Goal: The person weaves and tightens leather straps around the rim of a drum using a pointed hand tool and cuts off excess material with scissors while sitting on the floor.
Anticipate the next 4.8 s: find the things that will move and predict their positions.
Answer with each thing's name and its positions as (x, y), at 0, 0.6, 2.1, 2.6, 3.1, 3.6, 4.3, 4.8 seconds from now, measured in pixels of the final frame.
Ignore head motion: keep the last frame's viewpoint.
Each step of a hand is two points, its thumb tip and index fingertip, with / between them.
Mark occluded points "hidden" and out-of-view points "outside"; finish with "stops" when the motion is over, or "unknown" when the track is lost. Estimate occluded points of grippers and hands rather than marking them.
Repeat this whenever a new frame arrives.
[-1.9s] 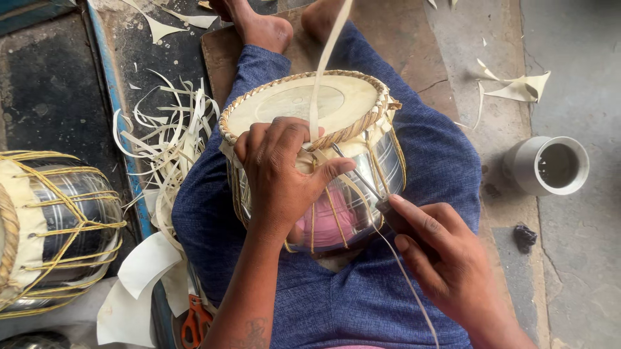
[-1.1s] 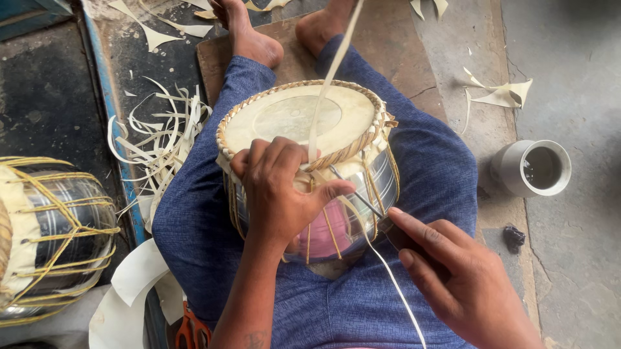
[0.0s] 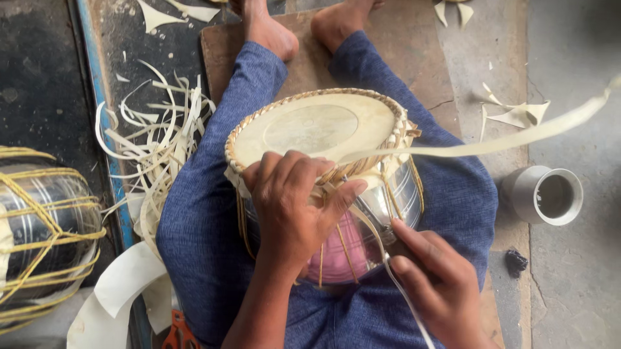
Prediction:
steel drum with braided hide head: (325, 179) (334, 178) (341, 188) (336, 183) (331, 179) (327, 177) (325, 177) (319, 174)
wooden-handled awl: (393, 244) (378, 258) hidden (385, 271) stops
cream leather strap: (480, 147) (514, 114) (365, 293) (346, 231) (328, 220) (319, 223) (322, 221) (330, 223)
left hand: (364, 188)/(326, 173) (348, 201)/(341, 190) (432, 320)/(425, 295) (372, 258)/(368, 254) (364, 232)/(356, 228) (357, 235)/(350, 230) (360, 233)/(351, 228) (371, 236)/(362, 231)
right hand: (399, 257)/(398, 219) (379, 286)/(381, 237) (436, 323)/(417, 308) (440, 255)/(436, 235) (431, 257)/(426, 247) (402, 241)/(399, 230) (385, 233)/(380, 219) (401, 229)/(408, 225)

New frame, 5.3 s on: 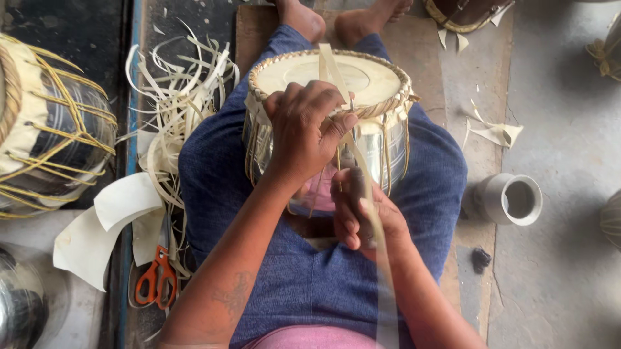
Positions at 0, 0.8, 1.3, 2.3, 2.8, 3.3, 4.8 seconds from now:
steel drum with braided hide head: (328, 126) (341, 142) (346, 151) (344, 142) (345, 137) (339, 145) (316, 147)
wooden-handled awl: (358, 194) (525, 246) (514, 254) (489, 271) (489, 271) (489, 271) (528, 253)
cream leather strap: (330, 68) (438, 192) (438, 192) (416, 208) (386, 180) (350, 182) (382, 267)
left hand: (358, 115)/(349, 100) (364, 139)/(358, 132) (371, 150)/(372, 122) (366, 153)/(372, 145) (373, 151)/(378, 126) (360, 151)/(363, 138) (323, 233)/(324, 215)
right hand: (365, 200)/(337, 178) (502, 246)/(527, 236) (475, 193)/(464, 186) (425, 189)/(407, 196) (390, 239)/(396, 234) (355, 214)/(364, 214) (512, 264)/(524, 255)

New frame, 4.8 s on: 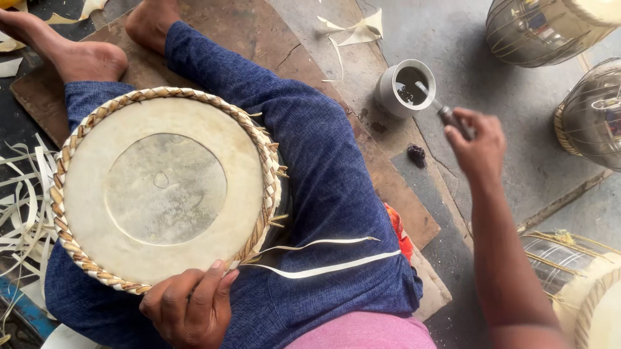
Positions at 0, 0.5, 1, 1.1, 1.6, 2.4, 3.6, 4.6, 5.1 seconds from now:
steel drum with braided hide head: (170, 191) (189, 188) (188, 200) (193, 201) (184, 204) (178, 212) (191, 191) stops
wooden-handled awl: (450, 117) (408, 136) (327, 171) (291, 190) (174, 250) (104, 273) (212, 237) (212, 237) (219, 226)
cream leather strap: (325, 269) (325, 269) (325, 269) (325, 269) (325, 269) (325, 269) (261, 277) (260, 327) (272, 298)
left hand: (238, 275)/(221, 265) (242, 281)/(227, 273) (210, 272)/(194, 261) (213, 276)/(199, 264) (199, 283)/(192, 275) (193, 284)/(183, 280) (266, 295)/(260, 297) (297, 307)/(297, 290) (264, 287)/(261, 274)

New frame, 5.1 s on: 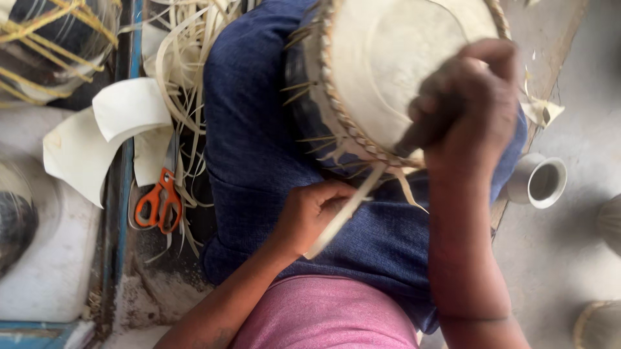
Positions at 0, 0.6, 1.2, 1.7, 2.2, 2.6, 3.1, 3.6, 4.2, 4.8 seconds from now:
steel drum with braided hide head: (393, 73) (393, 73) (393, 73) (393, 73) (393, 73) (393, 73) (393, 73) (405, 75) (398, 86) (405, 80)
wooden-handled awl: (427, 126) (440, 135) (416, 134) (418, 135) (415, 136) (410, 138) (411, 136) (429, 114) (542, 196) hidden
cream leather strap: (342, 215) (354, 235) (333, 230) (326, 231) (323, 228) (325, 230) (311, 232) (342, 225) stops
left hand: (349, 202)/(357, 191) (357, 190)/(354, 186) (344, 188)/(344, 183) (357, 197)/(357, 193) (359, 198)/(355, 197) (362, 197)/(363, 191) (361, 200)/(356, 193) (391, 192)/(376, 142) (373, 174)/(373, 159) (377, 170)/(389, 165)
right hand: (471, 68)/(469, 72) (507, 86)/(485, 101) (478, 70)/(457, 86) (476, 77)/(451, 84) (469, 84)/(449, 80) (459, 84)/(442, 83) (463, 83)/(442, 83) (459, 90)/(468, 54) (565, 151)/(571, 149) (502, 187)/(508, 177)

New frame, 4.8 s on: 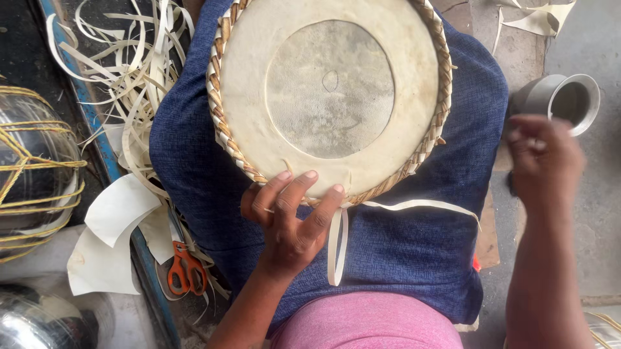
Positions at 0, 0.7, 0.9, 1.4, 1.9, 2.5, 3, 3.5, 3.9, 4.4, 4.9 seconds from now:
steel drum with braided hide head: (330, 92) (328, 94) (326, 96) (329, 95) (331, 83) (313, 76) (298, 60) (309, 77) (308, 91) (300, 91) (290, 82)
wooden-handled awl: hidden hidden hidden hidden hidden hidden outside (600, 95) (454, 139) (358, 132) hidden
cream leather strap: (337, 247) (383, 185) (466, 129) (440, 185) (271, 130) (293, 230) (264, 207) (305, 80) (326, 96) (337, 92) (332, 23)
left hand: (337, 198)/(343, 195) (332, 202)/(329, 175) (330, 207)/(332, 184) (358, 212)/(342, 186) (360, 155)/(346, 154) (325, 144)/(323, 141) (325, 141)/(312, 137) (331, 176)/(330, 172) (324, 196)/(328, 171) (325, 187)/(322, 170) (297, 178)/(306, 172)
right hand: (508, 140)/(511, 126) (441, 145)/(443, 131) (530, 107)/(444, 104) (468, 187)/(448, 158) (474, 186)/(479, 169) (441, 185)/(448, 179) outside (566, 91)/(579, 83) (475, 100)/(470, 108) (410, 56)/(421, 98) (280, 25)/(268, 48)

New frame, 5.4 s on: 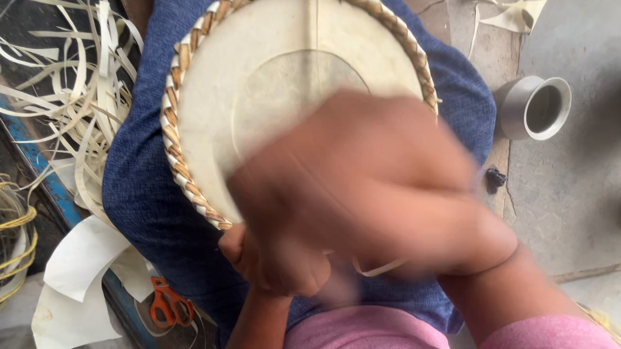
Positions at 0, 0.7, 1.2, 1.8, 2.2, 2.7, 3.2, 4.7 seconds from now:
steel drum with braided hide head: (299, 111) (313, 123) (324, 122) (332, 127) (343, 124) stops
wooden-handled awl: hidden (339, 216) (355, 223) (379, 234) (338, 180) (338, 180) (338, 180) (318, 123)
cream leather strap: (380, 269) (380, 269) (380, 269) (380, 269) (345, 252) (321, 265) (325, 283) (296, 255)
left hand: (302, 235)/(301, 227) (298, 228)/(299, 220) (294, 218)/(295, 211) (294, 225)/(294, 212) (298, 330)/(291, 294) (313, 256)/(320, 264) (354, 282)/(352, 260) (304, 227)/(307, 220)
right hand: (282, 100)/(259, 132) (259, 130)/(256, 143) (310, 120)/(305, 160) (409, 182)/(348, 218) (390, 291)/(395, 266) (363, 278)/(353, 288) (366, 296)/(362, 289) (287, 160)/(309, 95)

